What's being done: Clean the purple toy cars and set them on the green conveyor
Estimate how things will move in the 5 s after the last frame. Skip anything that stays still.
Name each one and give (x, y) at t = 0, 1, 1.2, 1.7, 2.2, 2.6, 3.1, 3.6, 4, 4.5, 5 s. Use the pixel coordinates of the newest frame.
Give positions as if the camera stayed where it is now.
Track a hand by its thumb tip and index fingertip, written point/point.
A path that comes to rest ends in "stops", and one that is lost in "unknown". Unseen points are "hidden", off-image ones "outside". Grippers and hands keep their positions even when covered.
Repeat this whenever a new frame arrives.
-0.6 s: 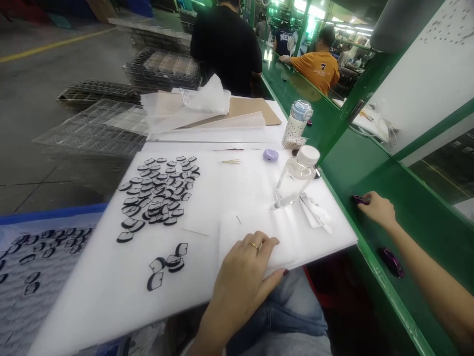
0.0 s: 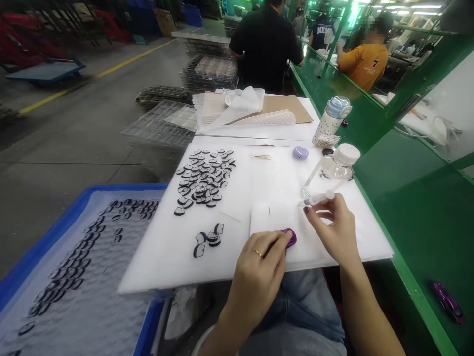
purple toy car: (289, 237) (291, 245) (293, 246) (292, 245) (290, 245) (288, 246) (287, 245) (288, 246) (288, 245) (287, 245) (289, 249)
plastic syringe: (318, 199) (357, 265) (358, 231) (368, 247) (394, 281) (341, 222) (342, 227) (348, 241) (354, 270) (335, 266) (309, 197)
left hand: (277, 249)/(292, 232) (288, 258)/(290, 231) (289, 258)/(290, 232) stops
right hand: (304, 210)/(313, 208) (327, 252)/(330, 269) (406, 224)/(352, 255) (404, 246)/(340, 254) (399, 261)/(363, 286) (364, 208)/(333, 241) (372, 216)/(331, 247) (387, 241)/(334, 258) (401, 283)/(340, 276) (378, 257)/(334, 274) (285, 215)/(280, 210)

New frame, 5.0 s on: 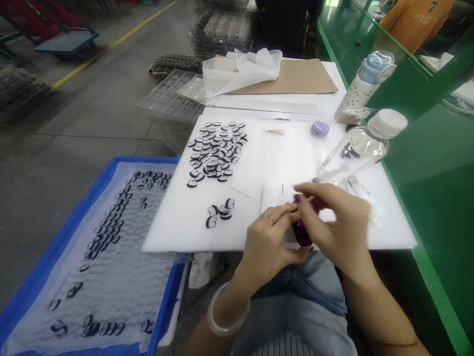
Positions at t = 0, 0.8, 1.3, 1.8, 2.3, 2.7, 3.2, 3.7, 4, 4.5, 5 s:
white wiping cloth: (364, 196) (364, 196) (366, 197) (366, 198) (420, 183) (390, 133) (387, 182) (395, 125) (442, 148) (336, 226) (297, 217)
clear bottle with white cap: (362, 149) (362, 149) (362, 149) (362, 149) (362, 149) (365, 156) (386, 154) (372, 151) (377, 146) stops
toothpick: (282, 189) (312, 216) (283, 195) stops
small black-edged toy windshield: hidden hidden hidden hidden (222, 209) (272, 221) (276, 221) (285, 240) (286, 230) (294, 227) (286, 226)
left hand: (303, 239)/(303, 215) (305, 239)/(303, 215) (299, 239)/(304, 213) (235, 219)/(238, 209) (230, 202)/(231, 200) (274, 228)/(281, 227) (273, 220)/(279, 222) (283, 245)/(286, 244) (287, 235)/(293, 226) (297, 232)/(302, 222) (287, 226)/(291, 217)
right hand: (301, 194)/(295, 187) (322, 222)/(319, 214) (342, 187)/(338, 191) (380, 185)/(378, 185) outside/(455, 131) (383, 138)/(408, 122) (431, 143)/(409, 149) (394, 129)/(413, 109) outside (325, 223)/(326, 228) (305, 227)/(298, 223)

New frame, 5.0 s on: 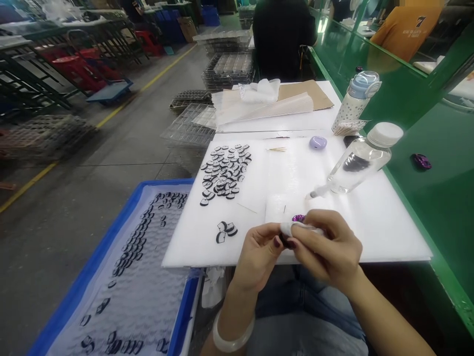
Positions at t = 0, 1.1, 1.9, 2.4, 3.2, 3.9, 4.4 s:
white wiping cloth: (295, 229) (294, 237) (303, 228) (303, 234) (297, 250) (321, 241) (312, 256)
small black-edged toy windshield: (284, 238) (286, 241) (289, 237) (294, 239) (287, 252) (291, 257) (292, 255)
left hand: (285, 239)/(290, 230) (289, 239)/(289, 229) (286, 238)/(287, 227) (291, 241)/(293, 230) (287, 253)/(284, 240) (294, 261)/(293, 243) (294, 259)/(295, 244)
right hand: (301, 239)/(294, 235) (305, 248)/(296, 249) (316, 234)/(306, 235) (311, 241)/(303, 241) (306, 258)/(297, 255) (327, 255)/(320, 254) (324, 265)/(315, 262)

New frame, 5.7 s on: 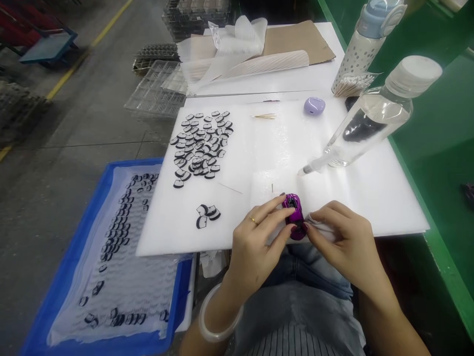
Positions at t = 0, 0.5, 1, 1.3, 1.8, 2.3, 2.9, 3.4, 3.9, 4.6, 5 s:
purple toy car: (295, 216) (292, 217) (296, 218) (321, 222) outside stops
purple toy car: (469, 195) (469, 195) (469, 195) (469, 195) outside (310, 234) (299, 226) (300, 222) (299, 220) (301, 221) (303, 222)
plastic syringe: (318, 163) (318, 163) (318, 163) (318, 163) (318, 163) (318, 163) (359, 169) (375, 187) (392, 205) (405, 231) (409, 269)
white wiping cloth: (320, 226) (302, 223) (369, 173) stops
left hand: (290, 222)/(296, 210) (291, 230)/(297, 211) (312, 248)/(299, 220) (303, 247)/(295, 210) (295, 223)/(298, 218) (294, 228)/(300, 203) (298, 243)/(308, 218) (304, 234)/(306, 205) (304, 234)/(307, 206) (304, 232)/(306, 207) (308, 234)/(306, 207)
right hand: (308, 223)/(307, 224) (304, 232)/(300, 231) (378, 183)/(387, 175) (301, 215)/(313, 187) outside (328, 229)/(313, 223) (337, 177)/(328, 182) unknown

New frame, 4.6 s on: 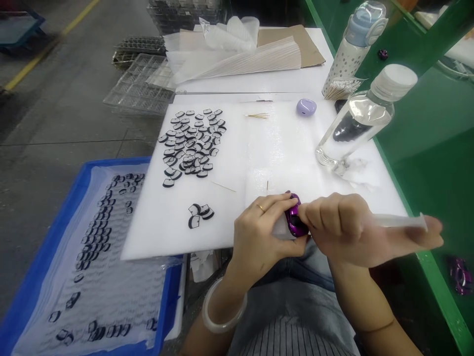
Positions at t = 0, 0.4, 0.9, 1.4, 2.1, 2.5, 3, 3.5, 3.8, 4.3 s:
purple toy car: (295, 216) (298, 217) (299, 218) (299, 226) (296, 217) (299, 227) (296, 211) stops
plastic syringe: (389, 221) (393, 254) (380, 246) (323, 160) stops
white wiping cloth: (354, 172) (354, 172) (354, 172) (354, 172) (354, 172) (354, 172) (349, 175) (354, 173) (369, 274) (331, 265)
toothpick: (267, 185) (267, 185) (267, 185) (267, 185) (308, 215) (263, 185) (270, 195) stops
left hand: (298, 227)/(300, 204) (302, 229)/(300, 204) (304, 230)/(300, 205) (302, 227)/(296, 205) (305, 228)/(298, 205) (302, 226)/(290, 216) (300, 227)/(300, 198) (316, 243)/(332, 242) (362, 246)/(357, 254) (326, 233)/(306, 266)
right hand: (451, 216)/(361, 238) (463, 246)/(371, 258) unknown

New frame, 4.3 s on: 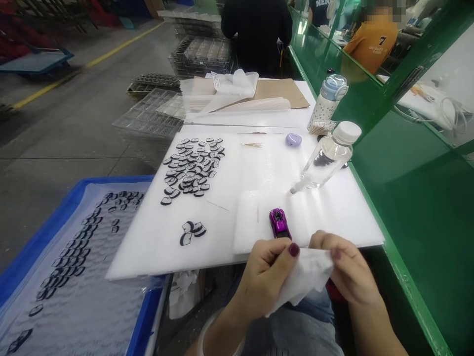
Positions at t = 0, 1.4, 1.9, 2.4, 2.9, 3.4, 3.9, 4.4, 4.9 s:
white wiping cloth: (305, 275) (373, 171) (354, 188) (327, 213) (272, 264) (287, 257) (299, 295) (291, 301) (275, 266)
clear bottle with white cap: (330, 156) (363, 160) (335, 162) stops
small black-edged toy windshield: hidden (189, 226) (219, 240) (254, 270) (262, 270) (271, 269) (275, 276) (276, 274) (266, 269)
left hand: (298, 244)/(285, 278) (200, 233)/(208, 230) (216, 240)/(220, 236) (252, 270)/(259, 258) (264, 268)/(269, 253) (268, 274)/(273, 258) (273, 277)/(281, 268) (276, 281)/(278, 262) (266, 272)/(269, 257)
right hand: (335, 245)/(330, 262) (396, 141)/(372, 162) unknown

